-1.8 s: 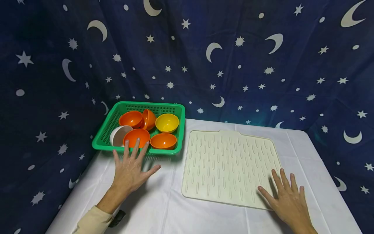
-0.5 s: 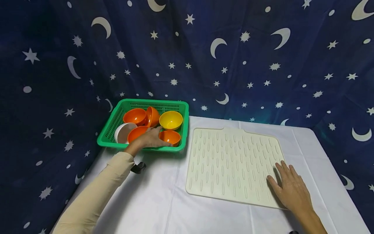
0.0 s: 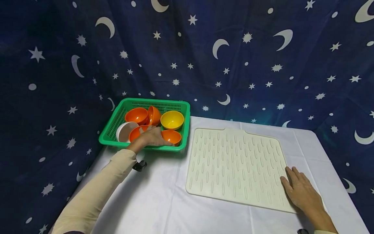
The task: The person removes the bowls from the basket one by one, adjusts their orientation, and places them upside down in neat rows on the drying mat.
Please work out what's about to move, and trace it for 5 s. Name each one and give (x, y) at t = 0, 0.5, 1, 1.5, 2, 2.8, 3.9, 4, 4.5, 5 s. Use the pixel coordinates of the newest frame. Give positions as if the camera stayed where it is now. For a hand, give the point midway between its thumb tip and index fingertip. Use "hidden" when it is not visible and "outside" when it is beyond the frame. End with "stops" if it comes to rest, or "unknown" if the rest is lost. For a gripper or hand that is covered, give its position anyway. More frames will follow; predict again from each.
orange bowl: (171, 138) (168, 136) (168, 134) (167, 129) (172, 130) (178, 134) (199, 146) (201, 148) (207, 155) (215, 161)
left hand: (167, 141) (168, 138) (168, 135) (167, 129) (170, 129) (177, 134) (198, 146) (200, 148) (206, 155) (214, 161)

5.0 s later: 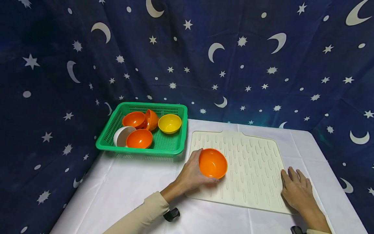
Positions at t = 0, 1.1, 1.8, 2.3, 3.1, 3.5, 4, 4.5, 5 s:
orange bowl: (213, 164) (223, 171) (226, 169) (230, 166) (235, 159) (242, 159) (251, 158) (256, 153) (259, 151)
left hand: (212, 164) (223, 172) (225, 160) (223, 159) (233, 158) (241, 160) (248, 159) (253, 153) (255, 151)
right hand: (288, 178) (238, 166) (242, 165) (245, 163) (248, 162) (256, 161) (263, 159) (268, 154) (270, 152)

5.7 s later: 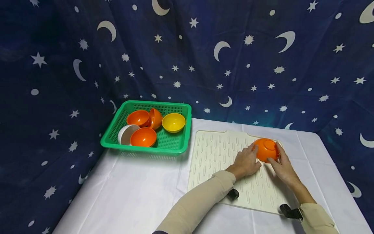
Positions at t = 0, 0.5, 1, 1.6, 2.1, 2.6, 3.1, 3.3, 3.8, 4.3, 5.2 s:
left hand: (260, 154) (262, 156) (260, 157) (259, 159) (243, 163) (220, 158) (198, 160) (193, 158) (174, 139) (157, 126) (137, 117)
right hand: (275, 150) (272, 152) (274, 152) (267, 155) (278, 163) (289, 167) (293, 172) (293, 173) (291, 173) stops

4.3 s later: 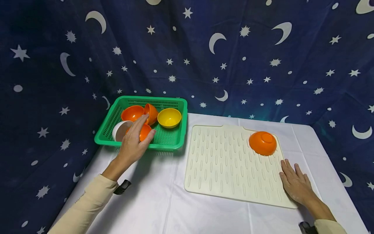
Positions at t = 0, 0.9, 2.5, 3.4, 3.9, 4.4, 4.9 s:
white bowl: (121, 131) hidden (120, 132) (119, 129) (118, 127) (124, 124) (135, 124)
left hand: (152, 122) (131, 113) (131, 132) unknown

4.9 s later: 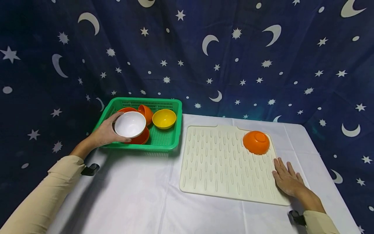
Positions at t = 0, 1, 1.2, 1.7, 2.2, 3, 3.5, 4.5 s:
white bowl: (130, 125) (158, 136) (164, 138) (169, 140) (180, 144) (198, 163) (214, 176) (230, 169)
left hand: (127, 126) (157, 137) (162, 139) (168, 142) (179, 147) (194, 164) (213, 176) (227, 168)

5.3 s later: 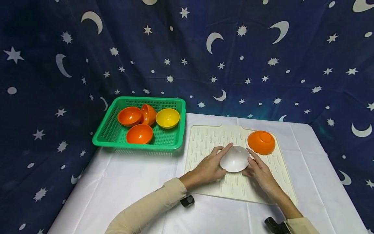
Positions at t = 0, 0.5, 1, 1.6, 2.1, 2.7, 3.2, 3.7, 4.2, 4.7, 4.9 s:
white bowl: (235, 159) (234, 151) (233, 146) (233, 143) (231, 141) (232, 140) stops
left hand: (230, 158) (234, 145) (233, 144) (229, 142) (232, 140) (233, 142) (231, 139) (230, 140) (231, 140) (226, 136) (225, 134)
right hand: (250, 155) (250, 147) (246, 146) (245, 142) (243, 139) (237, 143) stops

